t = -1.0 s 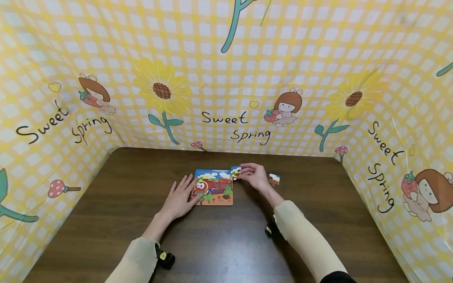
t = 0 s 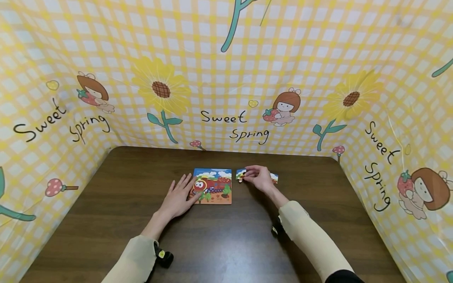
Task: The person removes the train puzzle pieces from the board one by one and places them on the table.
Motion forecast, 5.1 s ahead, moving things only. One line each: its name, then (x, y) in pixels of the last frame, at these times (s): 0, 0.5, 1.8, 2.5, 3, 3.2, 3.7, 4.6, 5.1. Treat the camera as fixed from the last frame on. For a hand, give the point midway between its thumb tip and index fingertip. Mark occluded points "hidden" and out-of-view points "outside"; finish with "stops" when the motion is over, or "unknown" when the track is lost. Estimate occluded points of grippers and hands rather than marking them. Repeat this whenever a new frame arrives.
left hand: (193, 184) (193, 184) (193, 184) (194, 184) (200, 190) stops
right hand: (237, 173) (237, 174) (234, 175) (218, 188) (217, 186) stops

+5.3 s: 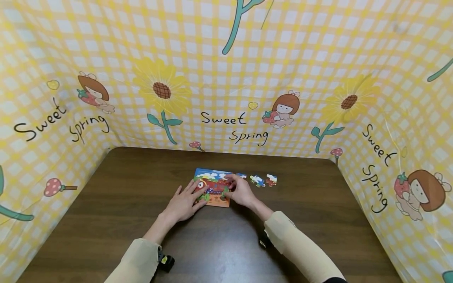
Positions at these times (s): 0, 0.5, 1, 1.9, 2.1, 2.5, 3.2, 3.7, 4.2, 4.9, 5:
red and green edge puzzle piece: (225, 188) (225, 187) (224, 184) (225, 189) (225, 188) (225, 186) (226, 186) (233, 187) (245, 191) (264, 193) (266, 193)
right hand: (216, 185) (215, 184) (215, 183) (215, 189) (215, 190) (219, 186) (219, 186) (225, 186) (238, 190) (258, 192) (260, 192)

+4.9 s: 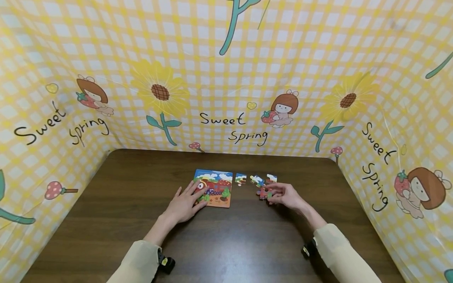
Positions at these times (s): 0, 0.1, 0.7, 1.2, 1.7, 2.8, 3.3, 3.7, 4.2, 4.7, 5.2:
red train body puzzle piece: (214, 188) (214, 188) (214, 188) (214, 188) (214, 188) (214, 188) (218, 180) stops
right hand: (258, 192) (260, 192) (264, 195) (264, 197) (264, 196) (217, 178) (207, 183) (207, 180) (205, 184) stops

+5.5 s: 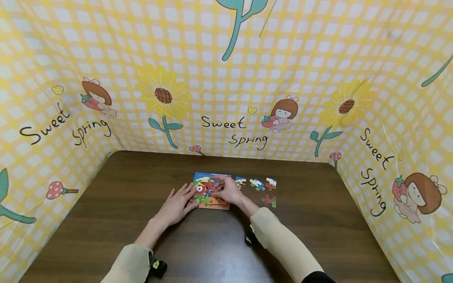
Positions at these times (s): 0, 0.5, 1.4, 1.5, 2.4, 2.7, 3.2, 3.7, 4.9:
red train body puzzle piece: (216, 184) (216, 184) (217, 181) (219, 179) (232, 186) (240, 190) (248, 194) (254, 198) (254, 199)
right hand: (203, 185) (202, 184) (209, 177) (210, 177) (227, 183) (233, 187) (243, 192) (247, 194) (246, 199)

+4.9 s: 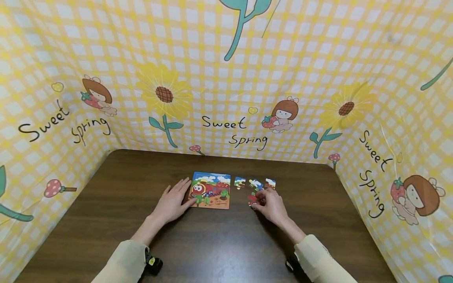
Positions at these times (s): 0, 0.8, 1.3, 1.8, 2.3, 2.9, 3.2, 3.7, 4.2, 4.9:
right hand: (245, 199) (217, 181) (204, 180) (199, 183) (199, 182) (197, 182) stops

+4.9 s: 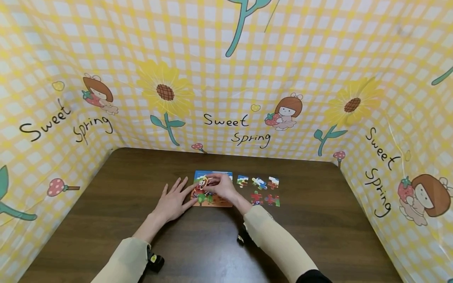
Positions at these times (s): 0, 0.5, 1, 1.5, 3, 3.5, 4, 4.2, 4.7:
train face puzzle piece: (202, 183) (213, 181) (233, 185) (242, 192) (240, 195) hidden hidden hidden hidden
right hand: (197, 182) (209, 180) (227, 184) (235, 191) (222, 192) (215, 195) stops

